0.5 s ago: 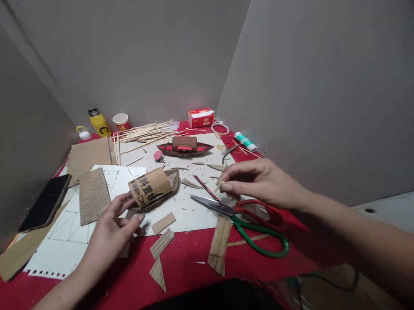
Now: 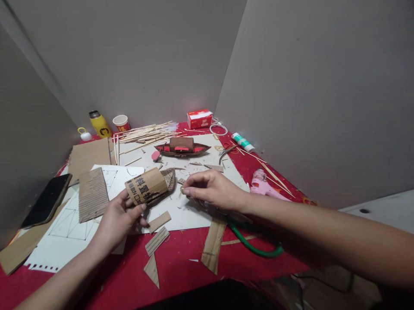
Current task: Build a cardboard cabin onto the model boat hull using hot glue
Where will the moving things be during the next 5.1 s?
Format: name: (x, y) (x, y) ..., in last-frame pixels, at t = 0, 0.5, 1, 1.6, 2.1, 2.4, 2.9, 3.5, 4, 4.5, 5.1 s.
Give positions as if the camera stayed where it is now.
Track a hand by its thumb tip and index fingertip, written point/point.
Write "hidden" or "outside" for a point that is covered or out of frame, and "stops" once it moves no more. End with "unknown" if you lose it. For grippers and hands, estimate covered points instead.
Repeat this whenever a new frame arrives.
rectangular cardboard strip: (159, 221) (159, 221) (159, 221) (160, 225) (152, 197) (152, 193) (148, 197) (153, 199) (153, 195) (151, 193) (150, 192)
short wooden stick piece: (182, 186) (168, 193) (171, 203) (176, 212) (180, 219) (182, 223) stops
left hand: (151, 204)/(144, 192) (147, 199)/(141, 187) (134, 202)/(127, 185) (151, 228)/(149, 232) (135, 214)/(136, 200) (128, 196)/(121, 187) (134, 216)/(132, 194) (138, 223)/(157, 212) (127, 197)/(119, 185) (145, 198)/(145, 187) (146, 198)/(145, 187)
right hand: (182, 192)/(184, 196) (169, 193)/(170, 197) (173, 201)/(174, 205) (182, 225)/(186, 229) (167, 195)/(162, 193) (169, 191)/(160, 189) (163, 196)/(158, 195) (166, 198)/(163, 199) (165, 193)/(166, 196) (161, 192)/(163, 194) (163, 191)/(162, 193)

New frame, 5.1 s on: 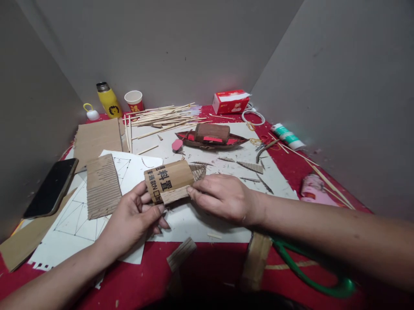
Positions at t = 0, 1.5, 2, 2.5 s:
rectangular cardboard strip: (176, 195) (178, 187) (176, 183) (179, 182)
short wooden stick piece: (214, 236) (214, 236) (209, 224) (203, 210)
left hand: (172, 204)/(166, 185) (163, 198)/(167, 189) (165, 195)/(167, 184) (169, 193)/(171, 185)
right hand: (195, 196)/(191, 197) (208, 195)/(201, 189) (223, 229)/(223, 237) (206, 218)/(209, 226)

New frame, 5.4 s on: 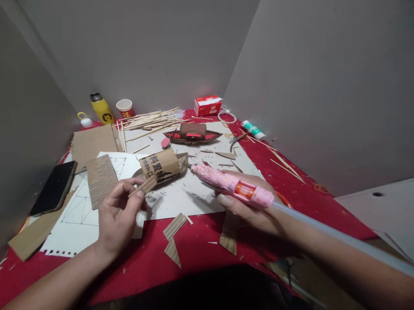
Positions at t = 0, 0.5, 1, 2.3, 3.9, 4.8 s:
rectangular cardboard strip: (145, 187) (150, 206) (139, 204) (155, 189) (154, 190) (153, 193)
pink hot glue gun: (234, 184) (206, 191) (202, 202) (192, 207) (199, 200) (206, 197)
left hand: (141, 188)/(140, 202) (150, 203)/(137, 211) (142, 200)/(142, 182) (160, 174)/(159, 170) (160, 173)/(157, 170) (157, 174)/(156, 173)
right hand: (217, 195)/(201, 182) (193, 196)/(193, 196) (188, 205)/(200, 201) (193, 207)/(198, 206) (196, 201)/(194, 202) (204, 192)/(207, 198)

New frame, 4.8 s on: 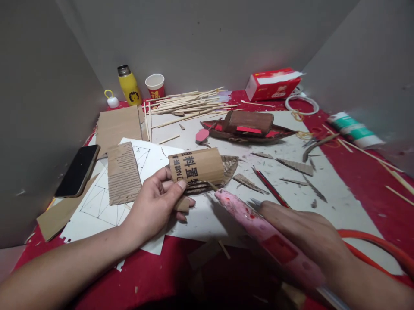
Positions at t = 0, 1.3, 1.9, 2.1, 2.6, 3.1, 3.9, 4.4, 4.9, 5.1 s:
rectangular cardboard strip: (180, 205) (152, 249) outside outside outside outside (282, 300) (285, 274) (276, 226) (227, 221)
pink hot glue gun: (270, 239) hidden (344, 195) stops
left hand: (189, 181)/(187, 178) (159, 209)/(152, 182) (240, 246)/(250, 228) (254, 299)/(262, 274) outside outside/(248, 304) outside unknown

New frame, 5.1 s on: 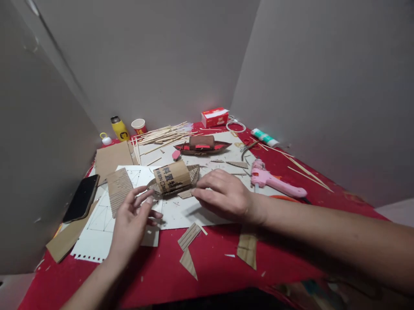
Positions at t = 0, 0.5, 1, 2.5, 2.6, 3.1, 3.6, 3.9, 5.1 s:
rectangular cardboard strip: (187, 194) (179, 190) (178, 187) (177, 187) (177, 187) (176, 186) (181, 185) (179, 184) (174, 185)
left hand: (154, 194)/(148, 189) (171, 181)/(169, 180) (170, 181)/(172, 179) (170, 182)/(173, 182) (170, 182)/(174, 182) (170, 181)/(173, 180) stops
right hand: (200, 196)/(193, 196) (187, 191)/(184, 192) (187, 190)/(182, 189) (185, 188)/(181, 188) (185, 188)/(181, 189) (184, 187)/(180, 186) (195, 184)/(188, 183) (191, 186)/(189, 182) (184, 186)/(179, 185)

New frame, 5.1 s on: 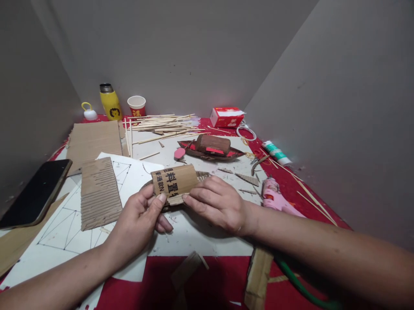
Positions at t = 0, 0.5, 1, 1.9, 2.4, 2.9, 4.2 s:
short wooden stick piece: (204, 262) (204, 262) (204, 262) (204, 262) (208, 258) (233, 301) (180, 221)
corrugated cardboard strip: (187, 270) (187, 270) (187, 270) (185, 270) (180, 281) hidden (182, 271)
left hand: (170, 194)/(172, 186) (172, 193)/(171, 190) (148, 210)/(137, 187) (183, 301)/(169, 291) (176, 306)/(162, 302) (242, 303)/(222, 295) (169, 244)/(176, 231)
right hand: (193, 206)/(186, 202) (216, 208)/(212, 200) (313, 298)/(307, 294) outside/(251, 305) (217, 264)/(213, 266) outside unknown

